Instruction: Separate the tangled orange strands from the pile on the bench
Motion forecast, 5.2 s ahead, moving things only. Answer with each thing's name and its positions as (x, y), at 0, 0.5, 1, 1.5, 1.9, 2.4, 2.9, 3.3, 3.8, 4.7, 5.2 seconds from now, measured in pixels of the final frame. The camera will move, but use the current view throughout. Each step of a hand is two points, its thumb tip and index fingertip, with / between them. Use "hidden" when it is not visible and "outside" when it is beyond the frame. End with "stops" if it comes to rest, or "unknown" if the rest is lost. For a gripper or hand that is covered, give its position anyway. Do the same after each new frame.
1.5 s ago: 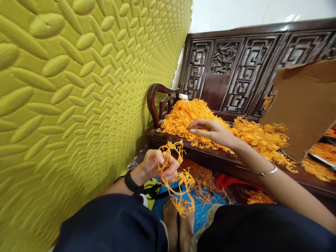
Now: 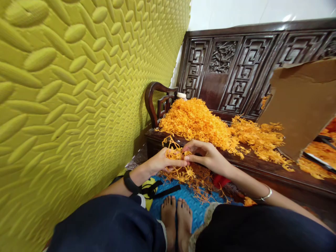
orange plastic sprig: (176, 155) (171, 173) (176, 168) (174, 166) (172, 162) (171, 158) (172, 166) (173, 171) (164, 163) (171, 154) (175, 156)
left hand: (188, 166)/(183, 166) (178, 186)/(176, 186) (186, 179)/(183, 169) (187, 180)/(186, 163) (186, 175)/(183, 160) (185, 162)/(184, 164) (184, 179)/(185, 184) (186, 187)/(183, 196) (173, 171)/(179, 179) (183, 159)/(183, 144) (185, 168)/(184, 157)
right hand: (185, 159)/(185, 154) (205, 150)/(205, 154) (210, 118)/(209, 111) (181, 167)/(183, 166) (178, 163)/(184, 164) (184, 153)/(189, 157) (187, 170)/(194, 175) (194, 178)/(199, 181) (219, 149)/(222, 160) (187, 154)/(179, 152) (181, 158)/(185, 158)

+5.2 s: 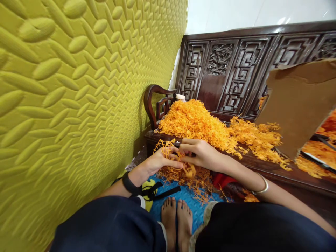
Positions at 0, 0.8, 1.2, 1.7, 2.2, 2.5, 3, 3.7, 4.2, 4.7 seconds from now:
orange plastic sprig: (173, 157) (173, 157) (172, 163) (173, 155) (167, 146) (166, 146) (171, 156) (172, 177) (170, 153) (169, 150)
small orange plastic tuft: hidden hidden (192, 152) (226, 107) hidden hidden hidden hidden hidden hidden
left hand: (184, 168)/(183, 157) (181, 164)/(182, 162) (176, 168)/(173, 169) (176, 150)/(176, 150) (168, 142)/(169, 139) (170, 141)/(169, 138) (187, 167)/(188, 161) (184, 195)/(179, 196) (178, 158)/(178, 162) (176, 149)/(176, 151)
right hand: (180, 159)/(184, 159) (184, 164)/(192, 166) (193, 155)/(203, 161) (217, 112)/(227, 107) (206, 120)/(204, 122) (182, 154)/(183, 155) (180, 162)/(188, 161) (193, 187)/(192, 185) (222, 121)/(224, 122) (201, 121)/(204, 116)

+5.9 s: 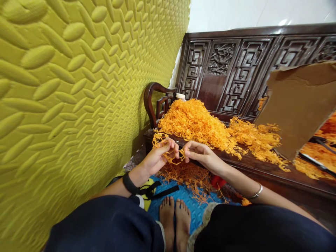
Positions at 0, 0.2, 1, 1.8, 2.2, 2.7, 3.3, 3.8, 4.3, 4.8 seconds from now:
orange plastic sprig: (167, 148) (166, 149) (165, 158) (175, 154) (166, 147) (167, 151) (169, 151) (167, 147) (172, 147) (175, 146)
small orange plastic tuft: (182, 152) (182, 152) (226, 144) hidden hidden hidden hidden hidden hidden hidden
left hand: (174, 144)/(172, 149) (175, 146)/(173, 151) (167, 176)/(161, 185) (161, 133)/(188, 142) (166, 138)/(176, 137) (159, 133)/(182, 142) (165, 135)/(176, 137) (165, 135)/(175, 136) (167, 137)/(176, 135) (170, 141)/(177, 134)
right hand: (185, 154)/(185, 153) (183, 155)/(184, 157) (228, 146)/(223, 149) (189, 137)/(187, 138) (186, 147)/(184, 145) (191, 142)/(186, 143) (192, 131)/(191, 131) (192, 136)/(193, 140) (203, 140)/(201, 142) (206, 142)/(205, 146)

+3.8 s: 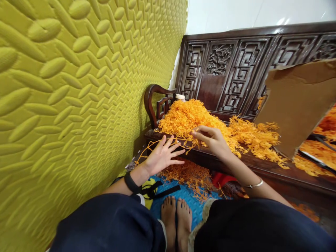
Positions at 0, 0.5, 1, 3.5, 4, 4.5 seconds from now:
orange plastic sprig: (167, 146) (172, 146) (175, 146) (168, 154) (170, 156) (180, 158)
left hand: (165, 135)/(175, 136) (167, 137)/(176, 135) (170, 141)/(177, 133) unknown
right hand: (191, 135)/(192, 139) (201, 139)/(200, 141) (204, 141)/(204, 145) (173, 148)/(175, 152) (161, 148)/(153, 157) (177, 140)/(170, 153)

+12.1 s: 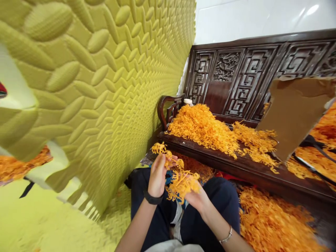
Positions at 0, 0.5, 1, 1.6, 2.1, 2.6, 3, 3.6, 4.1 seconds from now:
leafy orange plastic sprig: (178, 175) (177, 191) (184, 205) (180, 197) (174, 201) (190, 202) (180, 212) (182, 200) (187, 205)
small orange plastic tuft: hidden hidden (195, 186) (229, 112) hidden hidden hidden hidden hidden
small orange plastic tuft: hidden hidden hidden hidden hidden (211, 192) (273, 174) hidden hidden
left hand: (166, 155)/(169, 161) (174, 174)/(174, 169) (193, 191)/(190, 202) (184, 176)/(188, 178) (185, 181)/(185, 188) (208, 197)/(214, 204) (185, 193)/(187, 195) (174, 184)/(172, 173) (184, 181)/(184, 170)
right hand: (186, 176)/(181, 176) (189, 179)/(187, 167) (198, 184)/(198, 186) (225, 116)/(229, 112) (182, 177)/(178, 172) (218, 186)/(218, 189) (279, 175)/(282, 183) (196, 166)/(193, 166) (193, 178)/(189, 171)

